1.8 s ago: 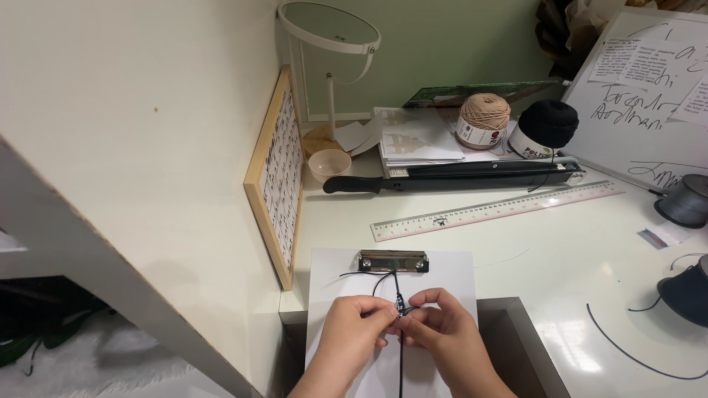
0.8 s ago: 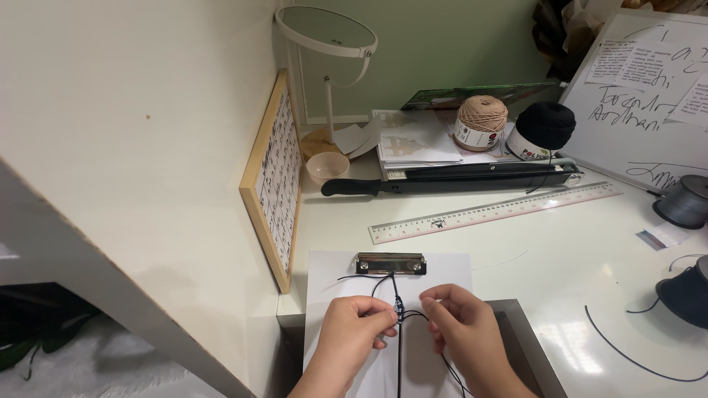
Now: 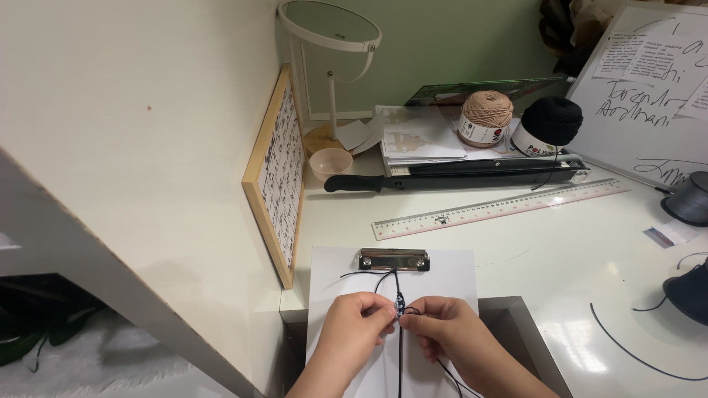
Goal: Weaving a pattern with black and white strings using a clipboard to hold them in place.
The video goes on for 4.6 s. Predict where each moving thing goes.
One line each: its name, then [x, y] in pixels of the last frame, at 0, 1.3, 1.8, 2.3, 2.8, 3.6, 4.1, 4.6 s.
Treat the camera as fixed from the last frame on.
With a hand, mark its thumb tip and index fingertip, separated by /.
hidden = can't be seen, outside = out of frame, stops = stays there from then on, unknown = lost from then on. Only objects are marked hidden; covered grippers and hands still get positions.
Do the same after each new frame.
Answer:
left hand: [394, 309]/[398, 316] [383, 318]/[385, 323] [386, 320]/[389, 324] [384, 321]/[384, 326] [386, 336]/[390, 334] [397, 336]/[393, 337] [400, 336]/[395, 334] [392, 325]/[396, 326]
right hand: [401, 318]/[413, 330] [401, 317]/[419, 330] [399, 322]/[415, 334] [400, 322]/[420, 334] [398, 323]/[419, 338] [422, 323]/[431, 316] [404, 350]/[411, 362] [425, 347]/[426, 339]

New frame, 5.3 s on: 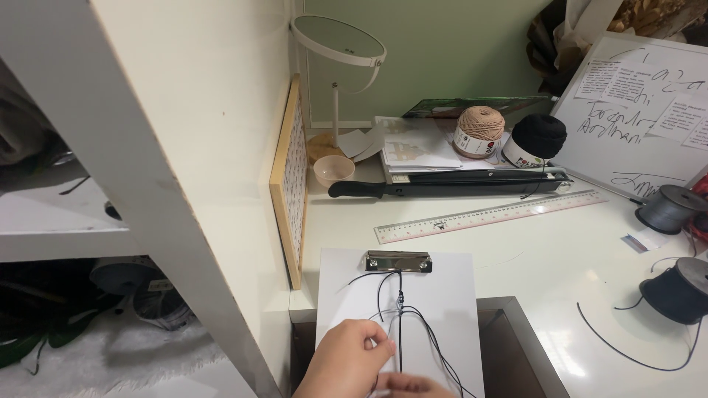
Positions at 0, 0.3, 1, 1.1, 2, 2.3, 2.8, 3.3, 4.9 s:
left hand: [386, 344]/[387, 358] [377, 339]/[376, 352] [410, 339]/[393, 343] [410, 341]/[394, 343] [404, 338]/[399, 340] [396, 338]/[399, 339] [397, 347]/[394, 358] [354, 311]/[358, 327] unknown
right hand: [392, 389]/[385, 383] outside [420, 337]/[420, 341] [421, 336]/[421, 340] [420, 332]/[425, 340] [411, 328]/[415, 332] [410, 325]/[416, 327] [428, 351]/[415, 344] [400, 322]/[394, 331]

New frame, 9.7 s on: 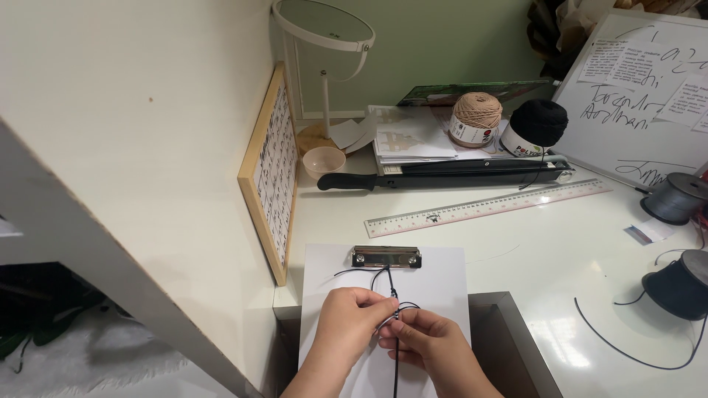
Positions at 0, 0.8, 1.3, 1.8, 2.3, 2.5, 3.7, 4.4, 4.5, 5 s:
left hand: [397, 302]/[394, 311] [388, 308]/[393, 310] [376, 307]/[379, 315] [388, 294]/[390, 301] [388, 293]/[390, 298] [388, 296]/[389, 300] [380, 317]/[384, 322] [371, 318]/[374, 324] [388, 339]/[393, 344] [389, 320]/[394, 323]

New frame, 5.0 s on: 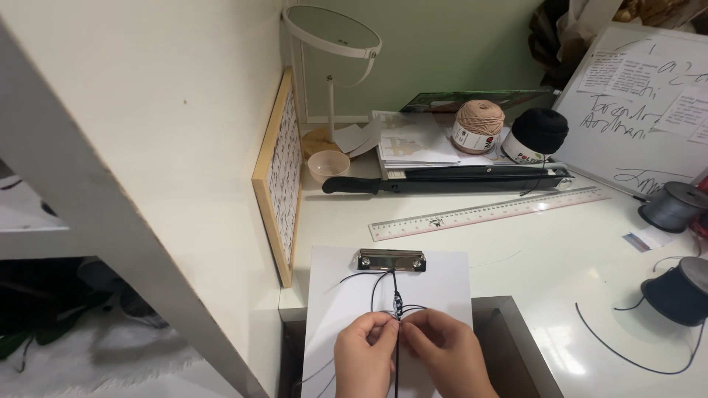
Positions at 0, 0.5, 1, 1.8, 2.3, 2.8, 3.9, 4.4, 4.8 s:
left hand: [394, 323]/[399, 327] [392, 339]/[402, 333] [394, 335]/[400, 332] [388, 340]/[399, 338] [394, 334]/[395, 332] [387, 326]/[391, 335] [392, 335]/[393, 339] [420, 357]/[396, 377] unknown
right hand: [406, 331]/[401, 336] [405, 331]/[403, 329] [407, 331]/[410, 335] [405, 326]/[400, 330] [402, 348]/[408, 356] [400, 344]/[397, 332] [403, 320]/[394, 348] [402, 322]/[392, 330] [394, 325]/[401, 331]

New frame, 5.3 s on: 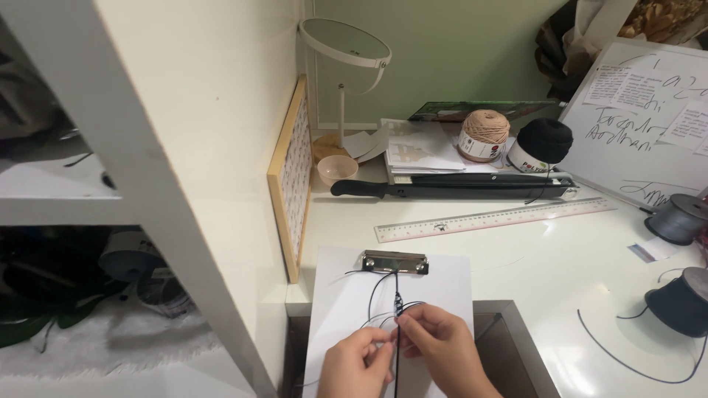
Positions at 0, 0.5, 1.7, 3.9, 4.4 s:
left hand: [386, 346]/[392, 350] [396, 321]/[401, 327] [400, 321]/[403, 326] [346, 392]/[359, 388] [397, 324]/[402, 324]
right hand: [401, 320]/[398, 332] [410, 323]/[404, 332] [413, 330]/[411, 333] [405, 317]/[404, 327] [407, 320]/[405, 329]

